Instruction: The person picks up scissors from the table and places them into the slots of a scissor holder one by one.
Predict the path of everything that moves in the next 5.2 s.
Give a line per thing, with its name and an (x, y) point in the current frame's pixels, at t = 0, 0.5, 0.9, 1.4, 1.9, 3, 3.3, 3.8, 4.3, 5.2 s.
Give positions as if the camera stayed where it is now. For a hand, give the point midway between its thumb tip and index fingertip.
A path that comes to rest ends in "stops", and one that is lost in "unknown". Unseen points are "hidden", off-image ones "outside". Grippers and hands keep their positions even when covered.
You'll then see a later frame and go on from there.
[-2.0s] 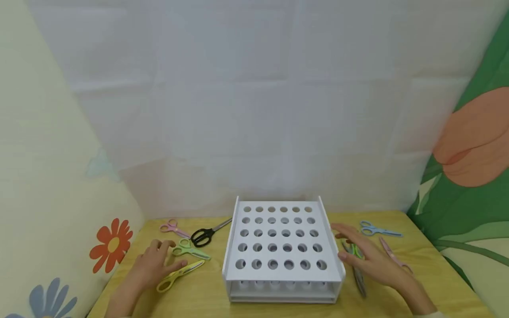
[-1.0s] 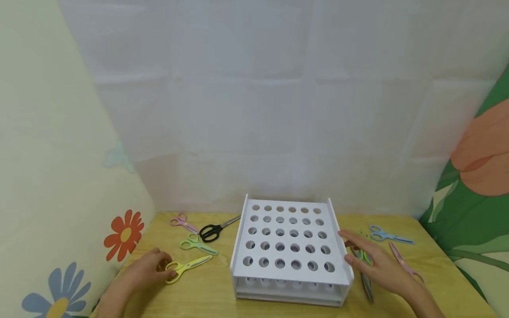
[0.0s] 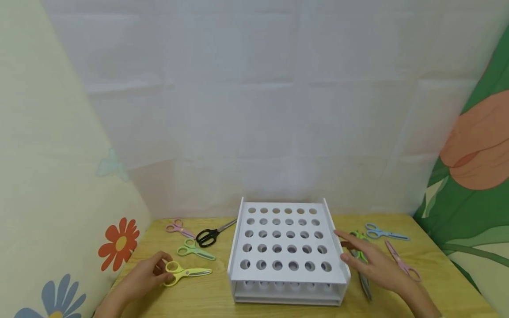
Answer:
yellow scissors: (185, 273) (192, 271) (196, 266) (194, 258) (194, 258) (194, 256) (192, 252) (194, 248) (193, 243) (208, 228)
left hand: (165, 270) (173, 263) (176, 254) (175, 247) (175, 247) (175, 245) (176, 244) (179, 243) (176, 238) (191, 224)
right hand: (329, 242) (330, 247) (330, 251) (326, 243) (326, 233) (333, 230) stops

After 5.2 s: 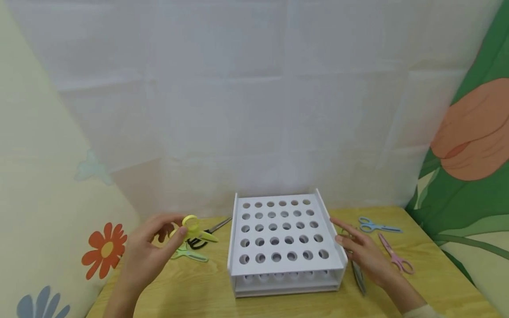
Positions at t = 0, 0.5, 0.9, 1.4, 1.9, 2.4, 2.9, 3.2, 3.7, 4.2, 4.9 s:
yellow scissors: (196, 231) (221, 226) (234, 230) (235, 229) (238, 232) (246, 237) stops
left hand: (179, 227) (203, 221) (218, 221) (220, 219) (226, 223) (237, 232) (240, 236) (241, 237) (241, 236) (237, 234) (217, 229)

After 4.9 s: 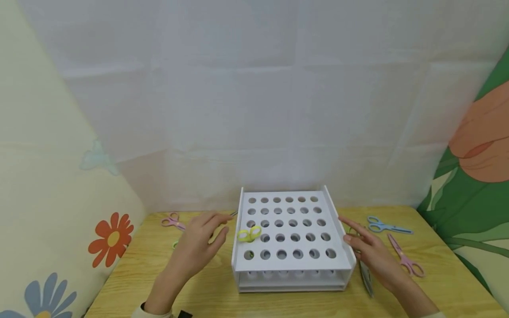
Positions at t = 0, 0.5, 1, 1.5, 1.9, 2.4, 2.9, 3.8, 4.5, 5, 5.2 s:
left hand: (222, 224) (205, 227) (198, 229) (194, 229) (195, 228) (196, 230) (196, 231) (193, 224) (187, 220) stops

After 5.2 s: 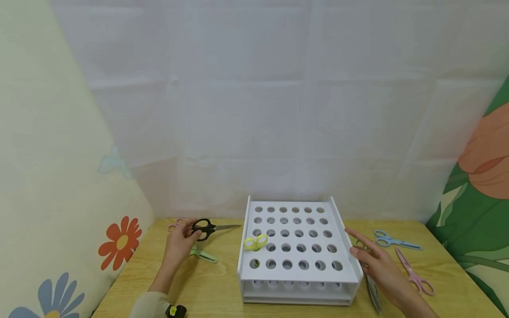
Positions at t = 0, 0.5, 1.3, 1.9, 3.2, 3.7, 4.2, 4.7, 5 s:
black-handled scissors: (211, 229) (210, 226) (201, 224) (202, 221) (216, 221) (215, 222) (214, 220) (216, 221) (226, 227)
left hand: (189, 225) (192, 223) (188, 214) (188, 211) (203, 211) (197, 211) (191, 210) (192, 212) (203, 217)

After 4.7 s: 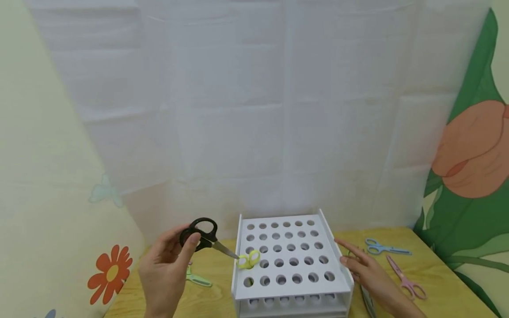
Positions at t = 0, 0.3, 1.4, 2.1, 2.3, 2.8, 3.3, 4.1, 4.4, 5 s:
black-handled scissors: (208, 239) (218, 245) (260, 266) (261, 267) (258, 268) (263, 270) stops
left hand: (184, 232) (196, 236) (248, 263) (250, 263) (249, 264) (253, 266) (254, 264) (235, 252) (212, 241) (180, 259)

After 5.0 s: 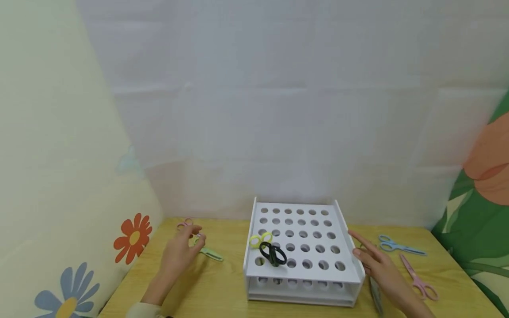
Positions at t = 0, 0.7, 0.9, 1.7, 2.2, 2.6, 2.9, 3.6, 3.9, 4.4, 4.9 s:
light green scissors: (205, 251) (205, 251) (205, 251) (202, 253) (199, 251) (202, 254) (201, 250) (200, 244) (202, 244) (201, 241) (213, 248)
left hand: (195, 234) (182, 249) (184, 251) (185, 253) (184, 254) (187, 253) (186, 246) (186, 231) (189, 230) (192, 226) (201, 224)

